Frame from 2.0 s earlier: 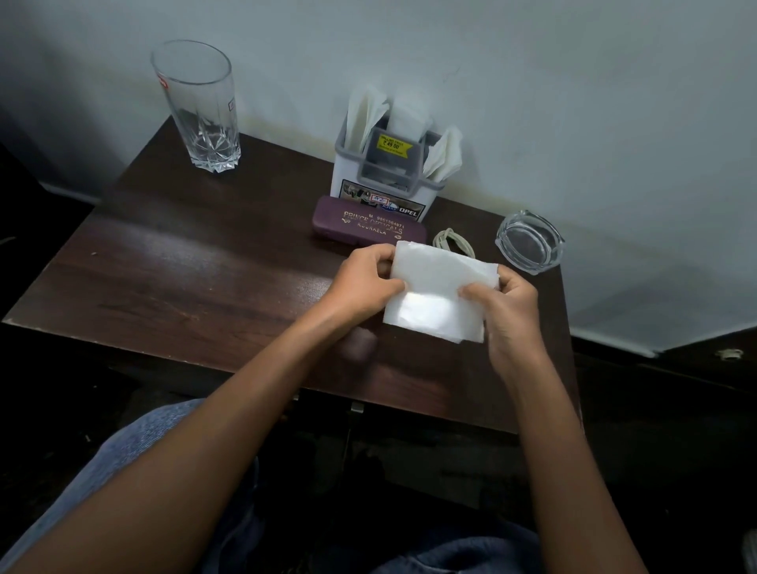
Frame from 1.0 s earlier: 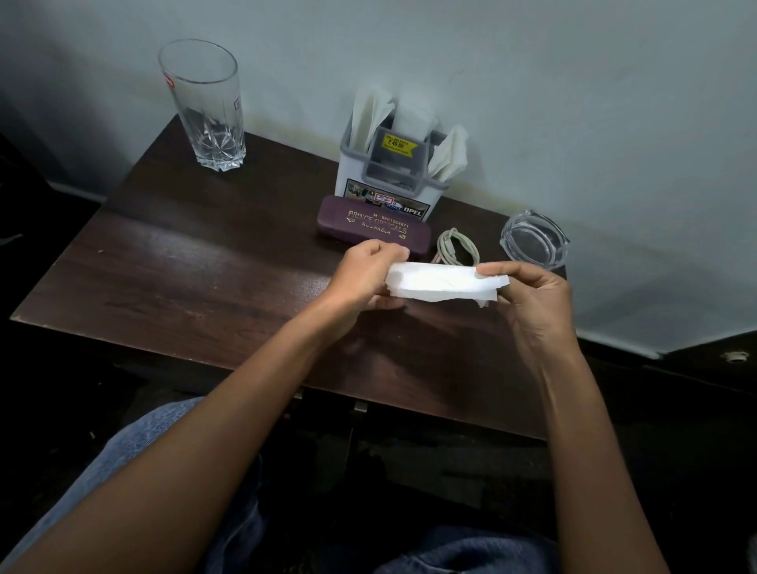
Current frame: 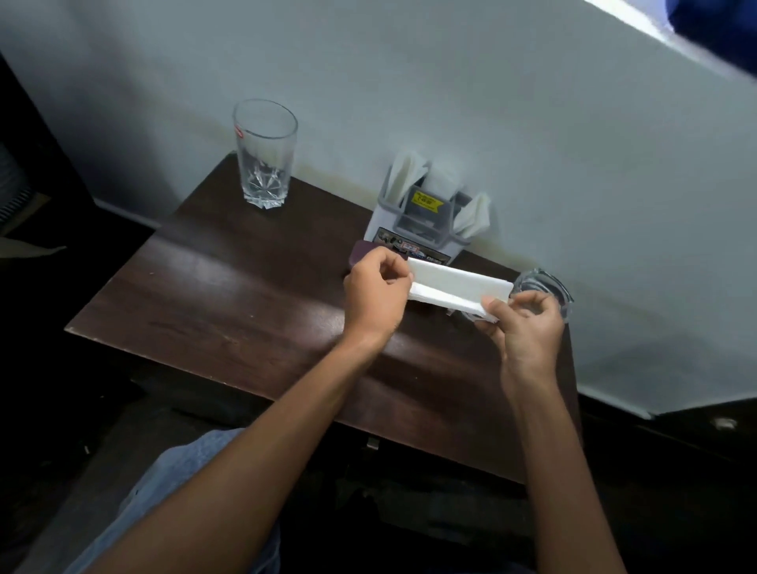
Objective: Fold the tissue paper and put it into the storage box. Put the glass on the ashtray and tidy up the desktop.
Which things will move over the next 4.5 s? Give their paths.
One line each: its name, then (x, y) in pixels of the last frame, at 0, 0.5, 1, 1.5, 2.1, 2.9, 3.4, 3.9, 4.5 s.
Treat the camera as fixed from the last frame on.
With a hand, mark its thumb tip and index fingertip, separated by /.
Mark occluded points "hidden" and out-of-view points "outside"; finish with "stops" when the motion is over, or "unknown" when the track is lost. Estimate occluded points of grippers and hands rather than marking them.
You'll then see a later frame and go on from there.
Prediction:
white tissue paper: (459, 289) (466, 184) (435, 184) (428, 202) stops
left hand: (405, 277)/(407, 274) (377, 249)/(394, 224) (351, 239)/(375, 222) (350, 238)/(372, 222) (344, 240)/(366, 223) (338, 239)/(360, 222) (407, 206)/(407, 171) (416, 217)/(417, 170) (393, 211)/(401, 175)
right hand: (484, 300)/(516, 297) (516, 172)/(516, 136) (476, 158)/(461, 121) (452, 191)/(444, 170) (450, 190)/(448, 165) (455, 171)/(450, 178) (469, 195)/(483, 222) (474, 202)/(478, 225) (469, 242)/(470, 224)

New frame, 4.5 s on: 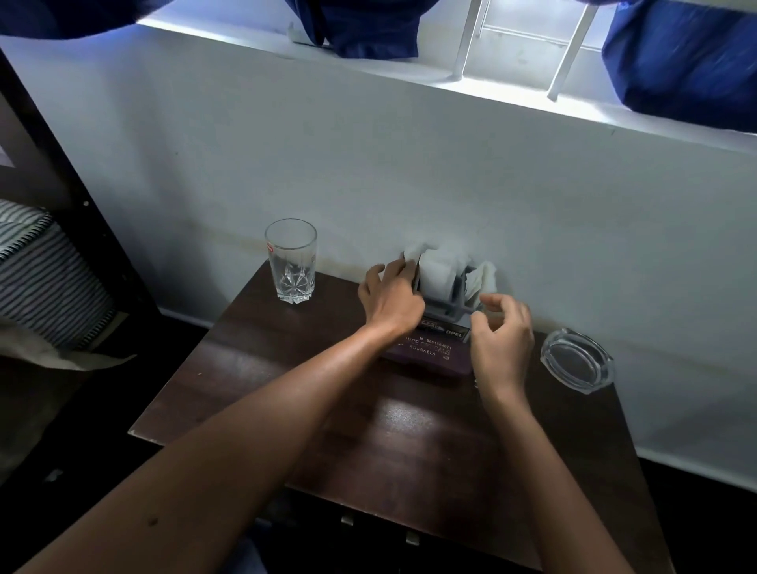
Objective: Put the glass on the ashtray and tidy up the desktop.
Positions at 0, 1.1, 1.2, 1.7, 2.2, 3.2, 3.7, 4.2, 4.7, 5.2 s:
clear drinking glass: (292, 260) (299, 268) (319, 269) (517, 326) (663, 328) (602, 338) (524, 313) stops
glass ashtray: (577, 360) (577, 360) (577, 360) (577, 360) (577, 360) (577, 360) (577, 360) (564, 357) (511, 337) (508, 338)
left hand: (406, 294)/(411, 260) (321, 286)/(291, 272) (343, 290)/(306, 272) (506, 358)/(476, 291) (518, 426)/(526, 375) (505, 419)/(500, 395) (501, 403)/(508, 393) (490, 389)/(488, 353) (456, 400)/(457, 343) (448, 399)/(457, 343)
right hand: (480, 314)/(478, 297) (417, 340)/(410, 324) (419, 326)/(412, 311) (490, 335)/(527, 309) (625, 316)/(669, 320) (579, 329)/(624, 326) (614, 390)/(602, 391) (592, 377)/(587, 371) (530, 347)/(529, 350) (522, 359)/(526, 372)

